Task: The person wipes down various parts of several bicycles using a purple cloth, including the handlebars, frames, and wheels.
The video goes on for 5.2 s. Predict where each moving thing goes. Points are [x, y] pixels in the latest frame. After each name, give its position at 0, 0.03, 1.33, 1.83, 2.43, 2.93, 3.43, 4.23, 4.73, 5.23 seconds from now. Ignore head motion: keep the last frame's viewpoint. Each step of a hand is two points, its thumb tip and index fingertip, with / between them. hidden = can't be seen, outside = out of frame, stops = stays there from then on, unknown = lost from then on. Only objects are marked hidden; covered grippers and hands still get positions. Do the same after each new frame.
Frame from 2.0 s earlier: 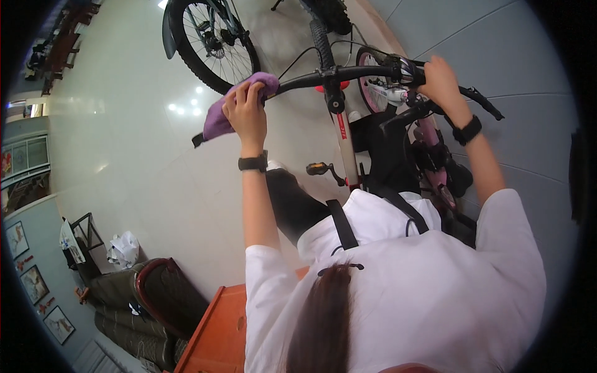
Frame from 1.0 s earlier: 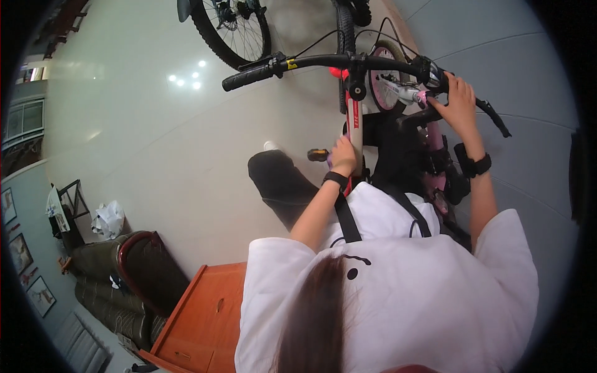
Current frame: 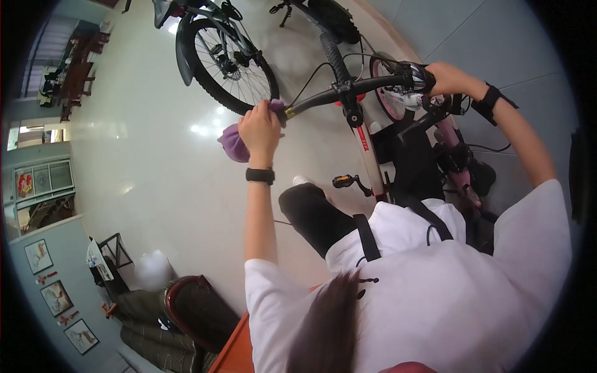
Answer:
purple cloth: [241, 136] [238, 138] [249, 130] [254, 126] [262, 137] [259, 171] [286, 179] [283, 251] [228, 224] [184, 182]
red bicycle: [370, 163] [370, 164] [373, 187] [372, 185] [374, 167] [376, 174] [384, 166] stops
left hand: [271, 114]/[270, 109] [271, 113]/[269, 109] [296, 139]/[280, 126] [304, 132]/[287, 120] [298, 145]/[282, 132] [290, 181]/[291, 168] [289, 176]/[294, 172] [264, 234]/[280, 240] [200, 206]/[214, 210] [175, 165]/[181, 162]
right hand: [430, 99]/[429, 88] [431, 98]/[428, 87] [436, 129]/[434, 112] [442, 124]/[436, 103] [431, 96]/[431, 90] [330, 118]/[331, 101] [298, 261]/[314, 258] [268, 290]/[294, 287] [241, 243]/[249, 240] [196, 215]/[201, 210]

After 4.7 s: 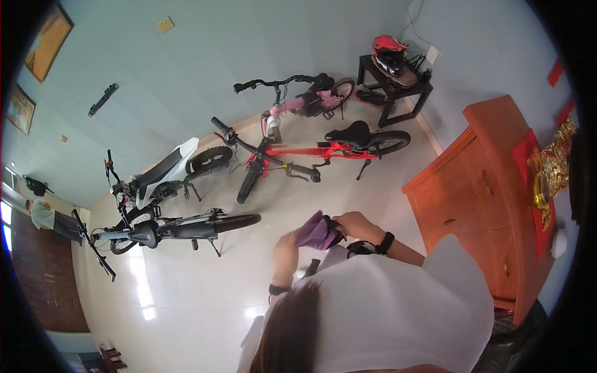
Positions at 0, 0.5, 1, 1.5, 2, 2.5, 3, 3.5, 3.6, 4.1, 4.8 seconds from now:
purple cloth: [316, 231] [277, 257] [272, 253] [264, 240] [195, 261] [179, 249] [167, 246] [161, 235] [161, 233] [180, 232] [177, 230]
left hand: [296, 244]/[301, 233] [264, 272]/[264, 267] [258, 267]/[258, 270] [261, 255]/[260, 256] [208, 278]/[203, 272] [177, 266]/[178, 262] [173, 253]/[168, 246] [166, 228]/[166, 230] [168, 229]/[167, 229] [192, 252]/[183, 237] [187, 241]/[185, 237]
right hand: [335, 230]/[335, 226] [299, 241]/[297, 236] [288, 241]/[289, 231] [276, 252]/[271, 234] [207, 265]/[200, 257] [181, 249]/[179, 240] [177, 255]/[173, 243] [173, 234]/[177, 232] [175, 235]/[179, 231] [195, 254]/[201, 250] [222, 220]/[221, 214]

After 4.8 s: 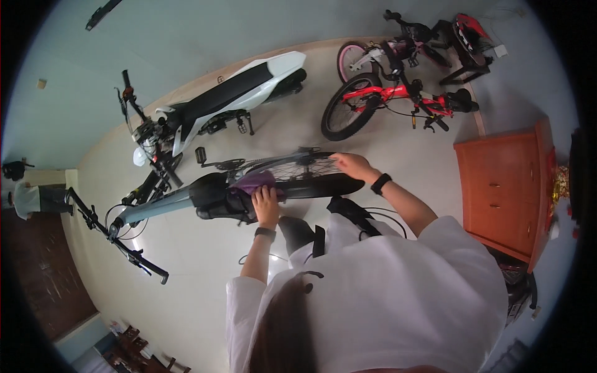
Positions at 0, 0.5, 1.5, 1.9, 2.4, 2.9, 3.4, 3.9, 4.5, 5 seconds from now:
purple cloth: [256, 182] [281, 189] [329, 202] [302, 215] [318, 204] [325, 231] [292, 240] [249, 257] [261, 217] [233, 219]
left hand: [274, 197]/[271, 190] [282, 223]/[275, 220] [317, 205]/[312, 204] [325, 199]/[320, 198] [312, 198]/[307, 193] [320, 235]/[318, 233] [285, 242]/[287, 241] [239, 266]/[237, 261] [253, 218]/[249, 213] [225, 218]/[219, 217]
right hand: [338, 166]/[334, 158] [397, 209]/[397, 209] [349, 213]/[344, 200] [333, 212]/[329, 199] [328, 214]/[320, 197] [333, 228]/[329, 224] [295, 239]/[293, 231] [263, 257]/[258, 245] [269, 213]/[267, 205] [230, 211]/[229, 205]

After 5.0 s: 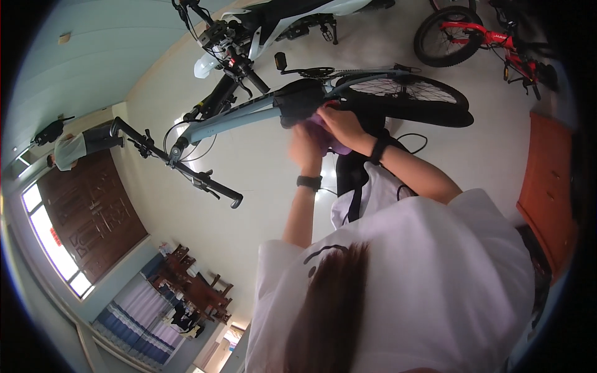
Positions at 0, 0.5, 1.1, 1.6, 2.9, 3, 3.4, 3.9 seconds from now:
purple cloth: [326, 133] [340, 137] [374, 137] [300, 157] [317, 123] [324, 122] [348, 123] [374, 126]
left hand: [316, 131]/[308, 130] [333, 135]/[332, 130] [362, 131]/[363, 127] [291, 151]/[291, 145] [345, 98]/[333, 96] [346, 100]/[340, 95] [383, 124]/[384, 107] [359, 145]/[358, 125]
right hand: [325, 124]/[324, 116] [349, 131]/[349, 123] [372, 130]/[376, 125] [317, 172]/[315, 164] [347, 105]/[348, 99] [358, 110]/[361, 102] [379, 126]/[387, 118] [375, 120]/[383, 112]

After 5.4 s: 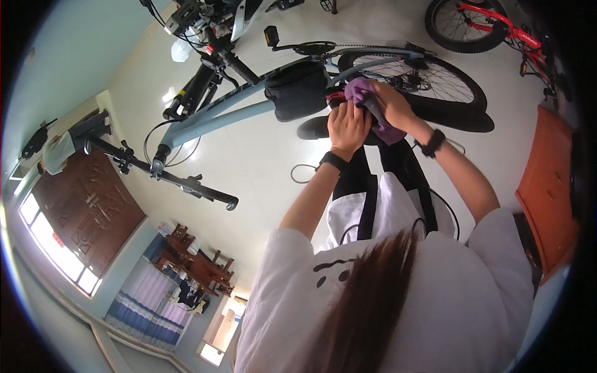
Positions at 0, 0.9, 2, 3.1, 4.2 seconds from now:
purple cloth: [371, 105] [357, 109] [354, 88] [346, 100] [361, 86]
left hand: [368, 115]/[359, 106] [349, 122]/[346, 110] [351, 123]/[345, 119] [353, 138]/[350, 128] [353, 132]/[349, 123]
right hand: [372, 97]/[368, 84] [363, 110]/[351, 107] [355, 107]/[341, 102] [356, 118]/[346, 128] [370, 102]/[364, 109]

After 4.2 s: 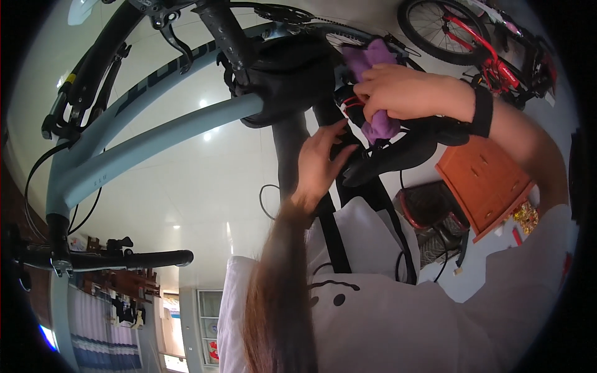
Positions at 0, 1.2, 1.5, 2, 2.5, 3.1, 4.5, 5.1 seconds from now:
purple cloth: [375, 89] [364, 68] [421, 78] [405, 95] [356, 83] [429, 65] [239, 281] [176, 221]
left hand: [348, 144]/[345, 132] [365, 123]/[368, 116] [327, 129]/[331, 123] [323, 128]/[326, 122] [300, 137]/[302, 129] [301, 163]/[296, 155] [238, 282]/[232, 262] [166, 224]/[159, 218]
right hand: [387, 113]/[375, 120] [377, 90]/[361, 94] [422, 114]/[406, 114] [409, 128]/[395, 127] [374, 99]/[355, 97] [455, 90]/[443, 61] [234, 297]/[229, 278] [180, 220]/[182, 215]

